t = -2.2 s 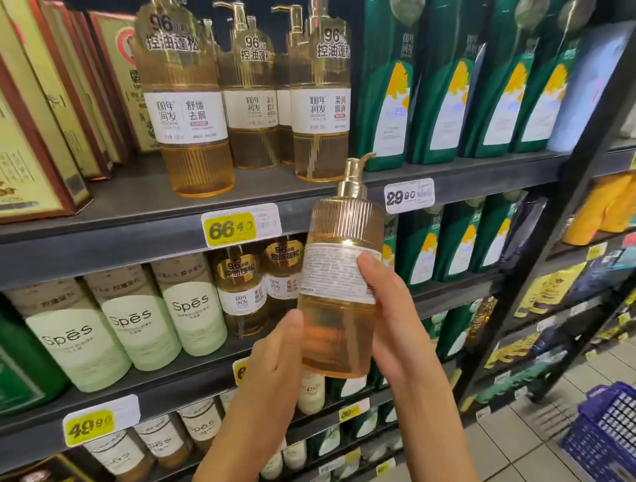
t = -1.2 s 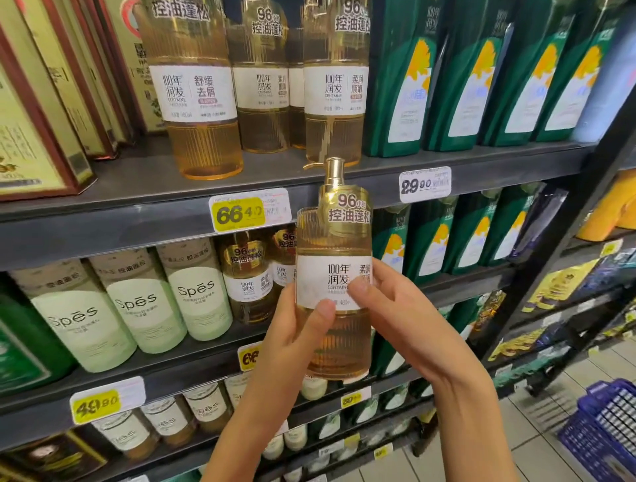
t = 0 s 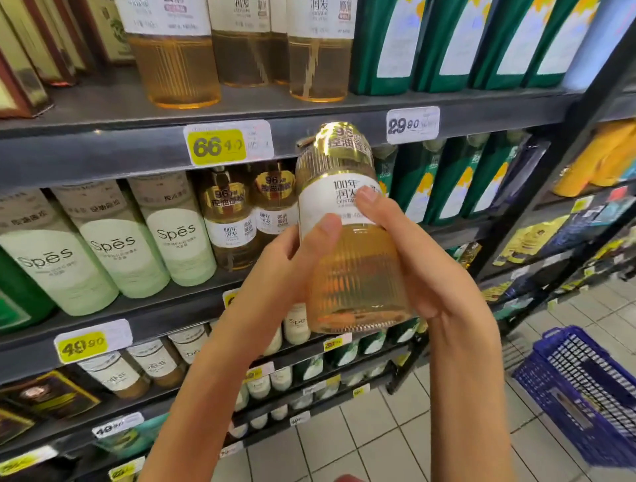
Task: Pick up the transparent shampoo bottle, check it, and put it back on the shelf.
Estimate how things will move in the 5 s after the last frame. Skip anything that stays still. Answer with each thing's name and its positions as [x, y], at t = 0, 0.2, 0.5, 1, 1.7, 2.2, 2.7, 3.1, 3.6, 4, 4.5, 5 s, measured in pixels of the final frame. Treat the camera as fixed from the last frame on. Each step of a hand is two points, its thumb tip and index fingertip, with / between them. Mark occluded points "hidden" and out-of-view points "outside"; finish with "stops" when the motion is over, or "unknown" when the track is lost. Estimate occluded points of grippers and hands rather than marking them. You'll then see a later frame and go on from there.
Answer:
transparent amber pump shampoo bottle: [348, 224] [349, 216] [317, 139] [279, 13] [259, 20] [252, 13] [250, 29] stops
transparent amber pump shampoo bottle: [321, 30] [321, 30] [321, 30] [321, 30] [321, 30] [321, 30] [321, 30] [326, 15] [364, 11] [377, 165] [458, 274] [443, 248]
left hand: [340, 223]/[351, 219] [347, 239]/[340, 215] [309, 153]/[299, 142] [262, 66]/[226, 3] [240, 91]/[215, 16] [214, 87]/[219, 48] [202, 87]/[213, 53] [196, 99]/[209, 65] [231, 136]/[242, 103] [374, 212]/[367, 181] [451, 308]/[459, 293] [428, 262]/[431, 262]

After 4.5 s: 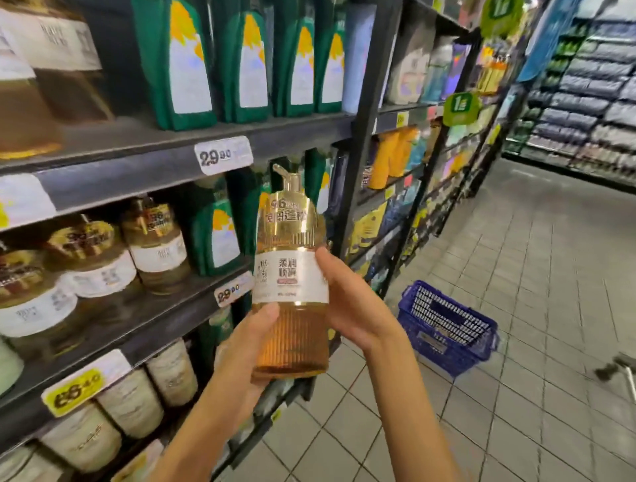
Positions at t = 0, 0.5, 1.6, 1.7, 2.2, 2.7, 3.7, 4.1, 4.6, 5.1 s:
transparent amber pump shampoo bottle: [291, 280] [294, 254] [211, 284] [210, 288] [202, 297] [195, 307] [220, 307] [173, 265] [116, 80] [74, 64]
left hand: [284, 314]/[295, 296] [274, 274]/[281, 272] [251, 295]/[227, 295] [255, 303]/[246, 297] [229, 302]/[204, 310] [235, 320]/[198, 302] [256, 295]/[256, 293] [240, 266]/[213, 254] [193, 121]/[161, 63] [116, 130]/[61, 61]
right hand: [299, 251]/[271, 257] [290, 241]/[273, 229] [209, 270]/[211, 262] [210, 266]/[190, 283] [226, 277]/[191, 285] [230, 308]/[193, 298] [242, 291]/[231, 315] [243, 275]/[208, 257] [169, 76]/[135, 97] [116, 72]/[103, 38]

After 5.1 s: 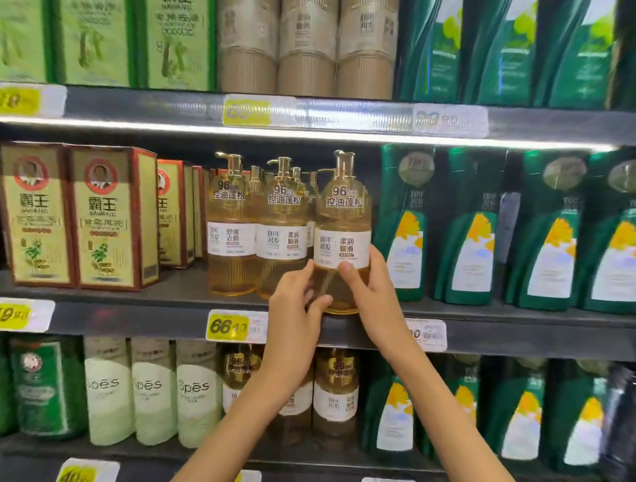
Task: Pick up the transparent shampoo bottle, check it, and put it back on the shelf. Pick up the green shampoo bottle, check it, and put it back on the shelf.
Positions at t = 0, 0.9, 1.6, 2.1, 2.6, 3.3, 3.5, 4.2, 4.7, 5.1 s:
transparent amber pump shampoo bottle: [342, 244] [333, 233] [324, 249] stops
green shampoo bottle with round sticker: [402, 223] [402, 223] [402, 223] [397, 218] [407, 227] outside outside outside outside outside
left hand: [326, 295]/[315, 251] [273, 295]/[285, 274] [393, 270]/[375, 235] [404, 266]/[373, 249] [426, 275]/[397, 271] outside outside outside outside outside
right hand: [339, 260]/[344, 239] [311, 275]/[344, 251] [419, 275]/[411, 277] [446, 288]/[437, 289] [470, 291]/[463, 277] [396, 480]/[384, 455] [368, 478]/[365, 460] outside outside/[340, 478] outside

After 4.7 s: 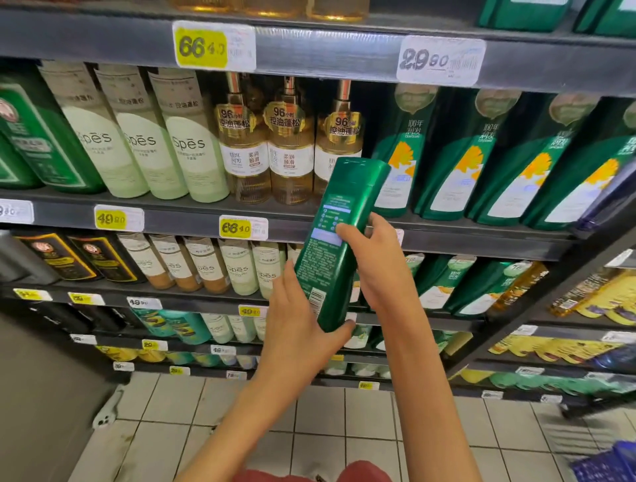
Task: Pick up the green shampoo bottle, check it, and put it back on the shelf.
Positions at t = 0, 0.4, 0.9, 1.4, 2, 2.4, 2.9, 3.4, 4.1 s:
green shampoo bottle with round sticker: [336, 244] [325, 251] [296, 237] [304, 259] [321, 258] [397, 79] outside outside outside
left hand: [355, 318]/[299, 251] [319, 319]/[341, 292] [296, 286]/[294, 262] [310, 311]/[301, 275] [324, 311]/[317, 279] [391, 169]/[386, 132] outside outside outside
right hand: [335, 223]/[335, 214] [326, 223]/[311, 223] [293, 268]/[297, 244] [304, 295]/[305, 260] [325, 288]/[321, 249] [397, 165]/[390, 142] outside outside outside

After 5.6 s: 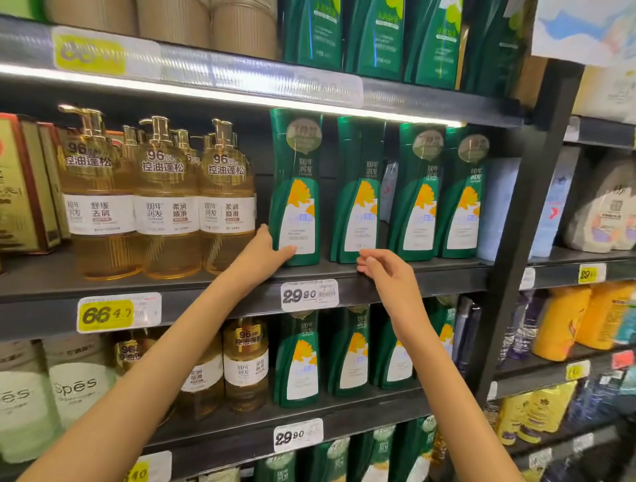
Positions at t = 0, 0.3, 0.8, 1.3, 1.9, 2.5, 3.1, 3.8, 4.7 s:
green shampoo bottle with round sticker: [296, 188] [271, 187] stops
green shampoo bottle without sticker: [358, 191] [358, 191] [358, 191] [354, 191] [386, 231] [394, 392] [394, 453] [355, 465] outside
left hand: [294, 247]/[281, 229] [281, 254]/[272, 229] [324, 244]/[325, 215] [316, 255]/[321, 229] [400, 303]/[366, 278] [416, 469]/[388, 438] outside outside outside
right hand: [367, 258]/[357, 252] [367, 255]/[357, 247] [371, 202]/[391, 181] [356, 206]/[373, 192] [392, 244]/[390, 233] [392, 401]/[371, 368] [395, 397]/[358, 412] [363, 422]/[329, 415] outside

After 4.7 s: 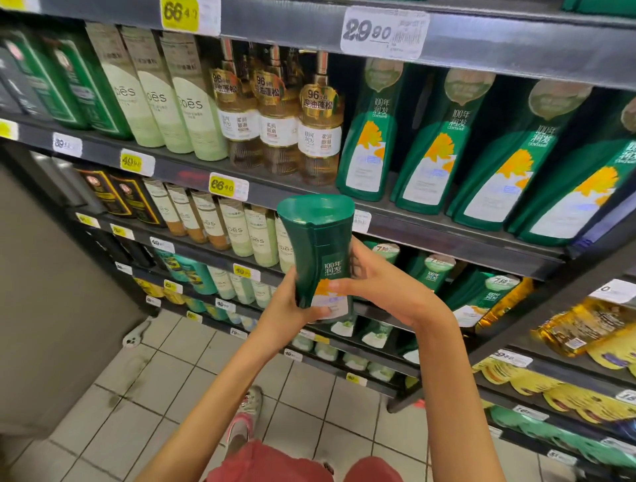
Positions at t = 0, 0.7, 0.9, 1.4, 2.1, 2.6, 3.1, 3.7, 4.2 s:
green shampoo bottle without sticker: [320, 260] [303, 294] [294, 259] [407, 150] outside outside outside outside outside
left hand: [332, 309]/[323, 264] [311, 314]/[313, 306] [304, 307]/[300, 270] [400, 224]/[404, 178] outside outside outside outside outside
right hand: [324, 283]/[319, 237] [295, 264]/[293, 274] [293, 288]/[292, 262] [403, 194]/[416, 166] outside outside outside outside outside

